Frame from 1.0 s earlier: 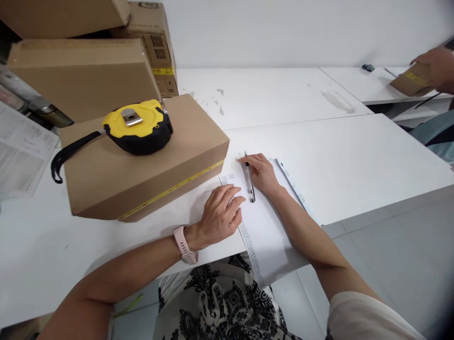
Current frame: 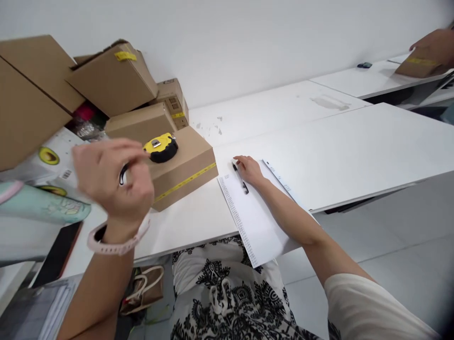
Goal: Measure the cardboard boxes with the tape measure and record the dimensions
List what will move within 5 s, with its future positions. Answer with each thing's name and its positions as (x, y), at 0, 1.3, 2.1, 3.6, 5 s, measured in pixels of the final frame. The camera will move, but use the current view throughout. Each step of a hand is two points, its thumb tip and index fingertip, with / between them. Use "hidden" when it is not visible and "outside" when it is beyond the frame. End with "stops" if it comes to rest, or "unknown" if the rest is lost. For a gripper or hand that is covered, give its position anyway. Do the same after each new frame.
yellow and black tape measure: (161, 147) (163, 145) (164, 147) (87, 217) (137, 177)
cardboard box with yellow tape stripe: (181, 170) (181, 170) (181, 170) (185, 183) (175, 185)
left hand: (154, 155)/(145, 138) (175, 155)/(155, 139) (175, 155)/(155, 139) (51, 234)/(86, 203) (129, 188)/(124, 159)
right hand: (242, 164)/(233, 159) (242, 165)/(234, 162) (240, 164)/(235, 161) (225, 173)/(219, 164) (189, 132)/(191, 144)

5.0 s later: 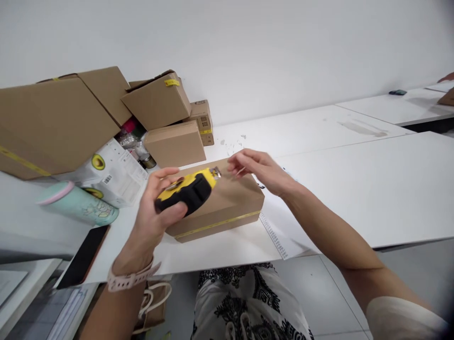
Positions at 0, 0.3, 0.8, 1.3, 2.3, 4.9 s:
yellow and black tape measure: (186, 193) (200, 190) (158, 194) (152, 193) (124, 204) (276, 281)
left hand: (183, 205)/(174, 174) (196, 187)/(194, 176) (143, 188)/(155, 182) (149, 184)/(157, 182) (122, 192)/(130, 199) unknown
right hand: (238, 153)/(234, 164) (219, 173)/(232, 180) (208, 162)/(215, 172) (233, 157)/(246, 160) (235, 170)/(234, 165) (208, 163)/(213, 167)

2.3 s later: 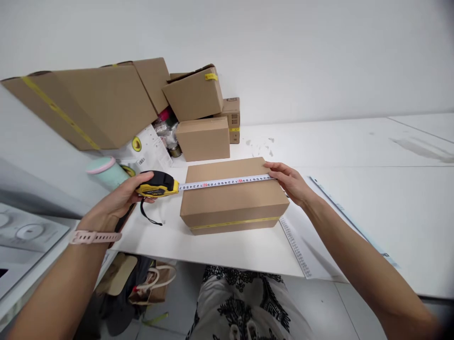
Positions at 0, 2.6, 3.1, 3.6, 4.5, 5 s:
yellow and black tape measure: (157, 185) (298, 298) (293, 297) (160, 275) (235, 265) (281, 259)
cardboard box with yellow tape stripe: (233, 195) (233, 195) (233, 195) (224, 200) (236, 177) (231, 180)
right hand: (268, 171)/(265, 166) (237, 160)/(242, 164) (239, 152)/(241, 159) (290, 197)/(282, 202) (277, 151)/(274, 145) (254, 139)/(248, 138)

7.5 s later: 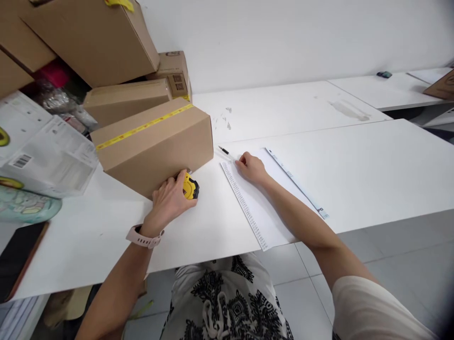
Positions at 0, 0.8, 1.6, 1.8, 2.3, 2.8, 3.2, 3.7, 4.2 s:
black and clear pen: (231, 157) (221, 123) (226, 132) (223, 136) (225, 139) stops
left hand: (193, 196)/(184, 171) (247, 201)/(237, 179) (247, 197)/(236, 175) stops
right hand: (237, 161)/(240, 164) (258, 132)/(253, 146) (230, 156)/(233, 159) (230, 157)/(237, 160) (233, 163)/(238, 164) stops

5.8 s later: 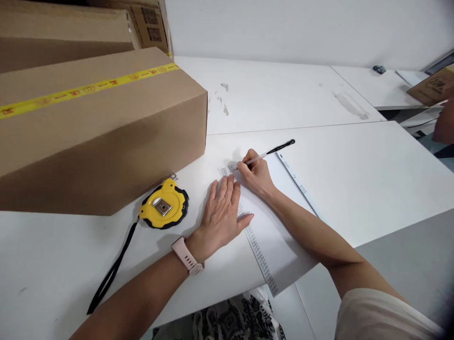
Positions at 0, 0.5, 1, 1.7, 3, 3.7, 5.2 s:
black and clear pen: (266, 155) (267, 154) (266, 154) (259, 171) (236, 176) stops
right hand: (239, 165)/(246, 167) (241, 164)/(247, 166) (241, 165)/(247, 167) (244, 159)/(239, 157) (227, 216)/(224, 217) (226, 206)/(219, 208) (230, 203)/(224, 204)

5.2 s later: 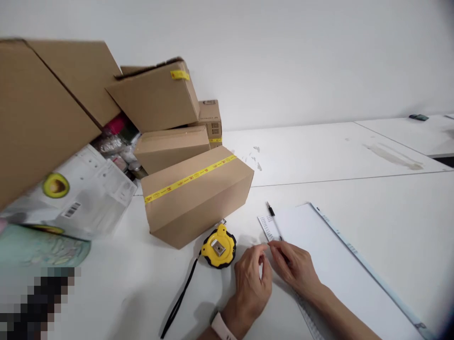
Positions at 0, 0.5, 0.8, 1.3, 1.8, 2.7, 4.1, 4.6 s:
yellow and black tape measure: (219, 247) (219, 247) (219, 247) (219, 247) (223, 290) (290, 193) outside outside
cardboard box with yellow tape stripe: (196, 194) (196, 194) (196, 194) (203, 194) (211, 200) (207, 198) (230, 301) (230, 301)
left hand: (261, 256)/(268, 249) (266, 259)/(272, 250) (240, 254)/(245, 247) (209, 203)/(199, 185) (208, 222)/(205, 201) (151, 221)/(166, 204) outside outside
right hand: (272, 249)/(266, 249) (278, 246)/(274, 245) (289, 239)/(282, 239) (233, 241)/(229, 235) (227, 318)/(213, 275) (316, 183)/(281, 183) unknown

